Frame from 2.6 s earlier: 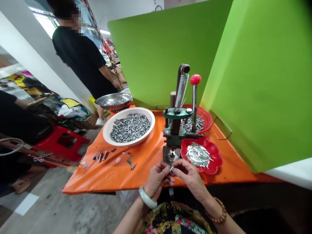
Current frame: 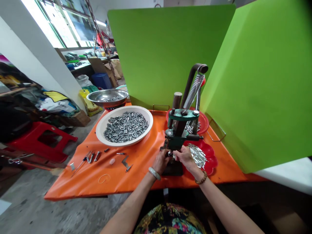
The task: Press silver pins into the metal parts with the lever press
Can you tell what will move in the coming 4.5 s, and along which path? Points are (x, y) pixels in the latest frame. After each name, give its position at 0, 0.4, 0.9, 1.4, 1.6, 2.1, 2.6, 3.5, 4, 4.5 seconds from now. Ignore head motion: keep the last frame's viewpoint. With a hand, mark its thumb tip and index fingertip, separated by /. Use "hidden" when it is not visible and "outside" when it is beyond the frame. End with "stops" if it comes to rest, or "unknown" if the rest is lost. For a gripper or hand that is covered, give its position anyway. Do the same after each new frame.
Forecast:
press lever with red knob: (198, 104) (198, 104) (198, 104) (201, 106) (214, 117) hidden hidden (191, 159) (191, 162) (211, 113)
small metal part: (170, 153) (170, 154) (172, 156) (172, 161) (171, 160) (171, 161) (168, 156) (166, 157) (165, 161) (164, 163)
left hand: (170, 158)/(170, 152) (171, 158)/(171, 151) (171, 154)/(171, 154) (171, 155)/(171, 155) (171, 155)/(171, 155) (172, 158)/(170, 151) (171, 158)/(170, 151) (171, 159)/(170, 151) (168, 159)/(169, 151) (123, 135)/(125, 134)
right hand: (174, 151)/(174, 152) (173, 152)/(171, 152) (178, 148)/(179, 147) (210, 58)/(201, 72) (228, 74)/(219, 78) unknown

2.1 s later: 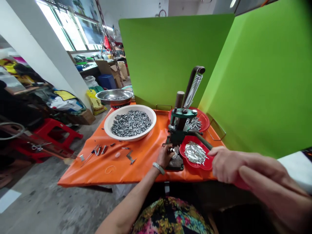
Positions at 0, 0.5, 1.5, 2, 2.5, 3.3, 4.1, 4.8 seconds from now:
press lever with red knob: hidden hidden (191, 153) (191, 155) (206, 105) (198, 102) stops
small metal part: (173, 151) (170, 148) (168, 148) (167, 151) (167, 147) (170, 150) hidden hidden
small metal part: hidden hidden hidden hidden hidden (157, 143) (171, 152) (173, 149)
left hand: (173, 153)/(172, 146) (172, 153)/(171, 146) (172, 154)/(172, 147) (170, 153)/(171, 146) (128, 130)/(130, 129) (158, 144)/(157, 144) (171, 155)/(169, 156) (172, 149)/(171, 148)

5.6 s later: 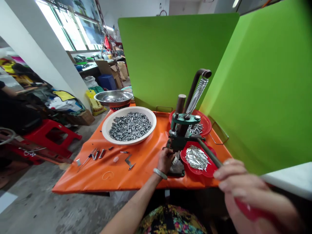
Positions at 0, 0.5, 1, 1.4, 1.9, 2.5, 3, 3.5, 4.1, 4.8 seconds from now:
press lever with red knob: (210, 139) (204, 172) (217, 142) (202, 106) stops
small metal part: (174, 153) (175, 154) (174, 156) (175, 162) (174, 161) (171, 154) stops
left hand: (175, 155)/(173, 154) (175, 155)/(173, 155) (176, 158)/(172, 158) (177, 163)/(172, 163) (177, 166)/(172, 166) (173, 159)/(172, 152) stops

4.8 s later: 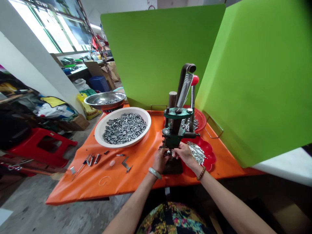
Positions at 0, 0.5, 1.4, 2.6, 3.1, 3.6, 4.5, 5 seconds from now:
press lever with red knob: (193, 102) (193, 102) (193, 102) (201, 109) (203, 152) (199, 166) (190, 157) (191, 130)
left hand: (169, 157)/(169, 151) (171, 156)/(169, 151) (170, 155)/(170, 151) (170, 153)/(170, 155) (170, 155)/(169, 153) (171, 156)/(169, 150) (171, 158)/(169, 151) (136, 136)/(138, 134)
right hand: (173, 148)/(173, 148) (172, 149)/(170, 150) (172, 150)/(171, 150) (214, 72)/(209, 72) (203, 149)/(229, 175) (187, 220)/(198, 224) (174, 188)/(174, 189) unknown

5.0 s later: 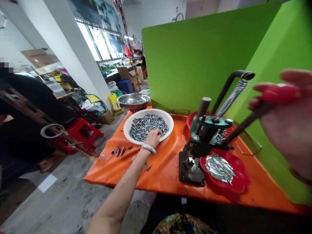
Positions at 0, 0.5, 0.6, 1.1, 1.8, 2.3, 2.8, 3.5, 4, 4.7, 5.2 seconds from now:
press lever with red knob: (225, 142) (230, 110) (230, 110) (230, 110) (230, 110) (230, 110) (230, 110) (230, 110) (230, 110) (230, 110) (236, 130)
small metal part: hidden hidden hidden (158, 130) (194, 165) (192, 160) (193, 160) (192, 160) (191, 159) (195, 159) (194, 161)
thin silver pin: hidden hidden hidden hidden hidden hidden hidden (203, 158) (196, 158) (198, 158) hidden
left hand: (160, 136)/(162, 135) (158, 137)/(159, 137) (158, 136)/(158, 137) (158, 132)/(159, 131) (191, 165)/(189, 166) (192, 167)/(187, 158) (192, 164)/(193, 159) (192, 164)/(192, 158) (191, 164)/(192, 158) (193, 160)/(193, 160) (193, 161)/(193, 161)

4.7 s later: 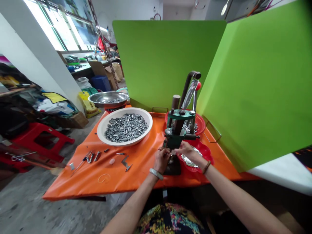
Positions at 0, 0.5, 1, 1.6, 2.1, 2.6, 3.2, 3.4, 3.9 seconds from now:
press lever with red knob: (195, 106) (198, 122) (202, 151) (192, 163) (189, 159) (200, 106) (195, 108) stops
left hand: (170, 154)/(170, 154) (169, 154)/(170, 155) (170, 156)/(169, 152) (171, 158)/(168, 152) (169, 159)/(169, 152) (133, 146)/(133, 143) (127, 131)/(129, 130) (130, 131)/(131, 130) (139, 129)/(138, 130)

